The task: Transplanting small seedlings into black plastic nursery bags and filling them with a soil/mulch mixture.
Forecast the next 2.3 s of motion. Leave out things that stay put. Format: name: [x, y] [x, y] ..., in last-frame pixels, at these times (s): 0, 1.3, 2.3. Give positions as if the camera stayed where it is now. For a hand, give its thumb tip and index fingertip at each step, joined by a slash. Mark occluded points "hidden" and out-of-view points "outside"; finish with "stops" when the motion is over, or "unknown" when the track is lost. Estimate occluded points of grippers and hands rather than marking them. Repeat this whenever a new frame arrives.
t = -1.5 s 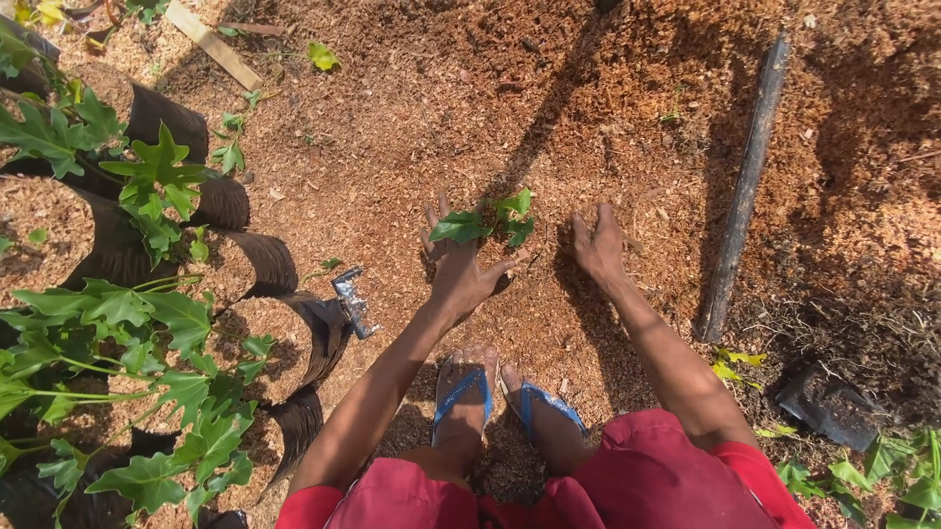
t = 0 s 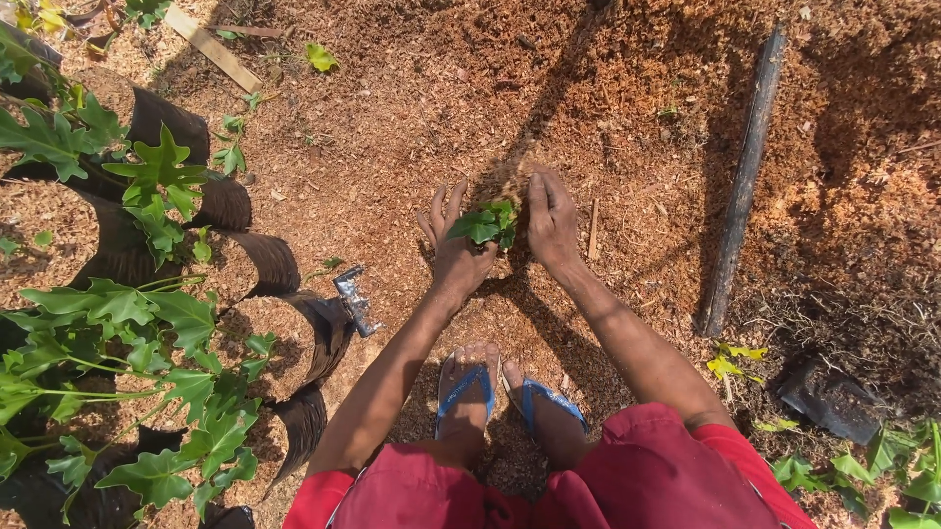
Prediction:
black nursery bag with seedling and mulch: [497, 235] [442, 313] [158, 370]
left hand: [495, 239]/[494, 227] [323, 344]/[359, 319] [82, 517]/[90, 486]
right hand: [532, 183]/[523, 184] [469, 292]/[442, 267] [223, 330]/[235, 333]

